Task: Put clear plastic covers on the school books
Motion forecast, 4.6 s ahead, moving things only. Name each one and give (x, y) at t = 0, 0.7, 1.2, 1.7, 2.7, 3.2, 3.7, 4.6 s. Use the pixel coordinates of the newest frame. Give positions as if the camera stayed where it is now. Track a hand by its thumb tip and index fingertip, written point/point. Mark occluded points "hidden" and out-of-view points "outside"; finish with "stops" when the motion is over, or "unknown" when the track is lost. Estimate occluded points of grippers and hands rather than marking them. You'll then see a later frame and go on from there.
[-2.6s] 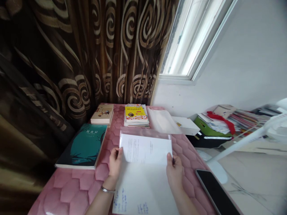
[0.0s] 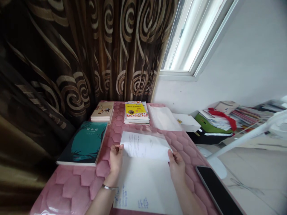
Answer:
right hand: (169, 150)/(169, 155) (164, 150)/(166, 155) (165, 143)/(165, 148) unknown

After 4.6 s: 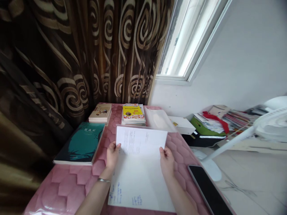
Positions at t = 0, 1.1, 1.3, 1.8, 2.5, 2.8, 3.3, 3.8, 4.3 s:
left hand: (121, 144)/(119, 143) (120, 145)/(118, 147) (119, 144)/(118, 147) (119, 144)/(118, 148) (118, 145)/(118, 149) (119, 145)/(118, 149) (119, 144)/(118, 148) (120, 142)/(118, 148) (147, 196)/(147, 180)

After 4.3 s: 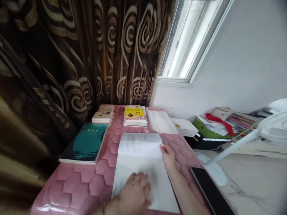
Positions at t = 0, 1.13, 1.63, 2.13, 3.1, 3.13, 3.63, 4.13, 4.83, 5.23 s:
blue math textbook with clear plastic cover: (142, 165) (131, 157) stops
left hand: (149, 196)/(149, 180) (102, 154)/(109, 157) (140, 153)/(135, 143) (139, 153)/(135, 143) (140, 153)/(135, 143) (140, 153)/(135, 143) (141, 155)/(137, 145) (148, 192)/(156, 180) (136, 185)/(140, 182) (140, 147)/(137, 139)
right hand: (160, 145)/(159, 147) (145, 180)/(148, 182) (149, 188)/(147, 190) (162, 157)/(154, 149) (170, 183)/(167, 164) (169, 179)/(167, 164) (159, 153)/(160, 158) (160, 155)/(161, 154) (169, 180)/(173, 170) (167, 175)/(166, 161)

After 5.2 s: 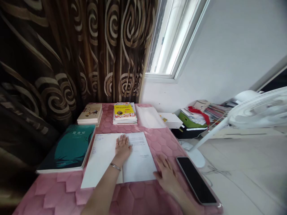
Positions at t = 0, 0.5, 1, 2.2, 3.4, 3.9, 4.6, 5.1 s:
blue math textbook with clear plastic cover: (121, 157) (121, 157) (122, 157) (121, 157) (123, 156) (140, 156) (123, 156) (124, 157)
left hand: (131, 145)/(127, 138) (130, 146)/(128, 137) (127, 139)/(127, 134) (166, 195)/(162, 173) (159, 204)/(156, 178) (111, 164)/(109, 154) (102, 162)/(107, 161) (105, 166)/(110, 158)
right hand: (157, 170)/(156, 156) (124, 136)/(125, 132) (135, 138)/(138, 132) (150, 153)/(150, 140) (149, 151)/(152, 155) (164, 149)/(164, 152) (124, 157)/(121, 151) (119, 168)/(117, 156)

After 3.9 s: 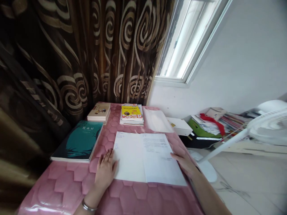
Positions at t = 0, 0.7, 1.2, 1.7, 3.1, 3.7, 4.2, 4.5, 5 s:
blue math textbook with clear plastic cover: (144, 156) (128, 154) (129, 155) (130, 155) (130, 154) (127, 154) (128, 155) (128, 154) (127, 126)
left hand: (115, 161)/(114, 151) (108, 157)/(112, 157) (110, 162)/(115, 155) (111, 164)/(116, 155) (110, 172)/(114, 155) (115, 163)/(115, 157) (116, 151)/(113, 151) (118, 146)/(116, 151) (138, 145)/(140, 138)
right hand: (170, 153)/(170, 156) (129, 155)/(126, 150) (124, 166)/(122, 153) (115, 145)/(113, 140) (111, 166)/(116, 152) (137, 172)/(140, 158) (130, 172)/(132, 159) (128, 152)/(128, 158) (134, 124)/(135, 124)

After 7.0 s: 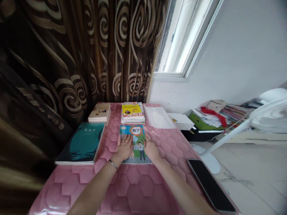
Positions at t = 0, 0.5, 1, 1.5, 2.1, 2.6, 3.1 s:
left hand: (132, 145)/(133, 138) (124, 143)/(122, 135) (124, 140)/(122, 134) (124, 140)/(122, 133) (121, 152)/(126, 149) (125, 160)/(131, 157) (123, 159)/(124, 162)
right hand: (145, 141)/(145, 136) (146, 142)/(143, 138) (146, 140)/(143, 136) (145, 142)/(143, 136) (147, 144)/(144, 141) (128, 162)/(127, 156) (136, 160)/(134, 160)

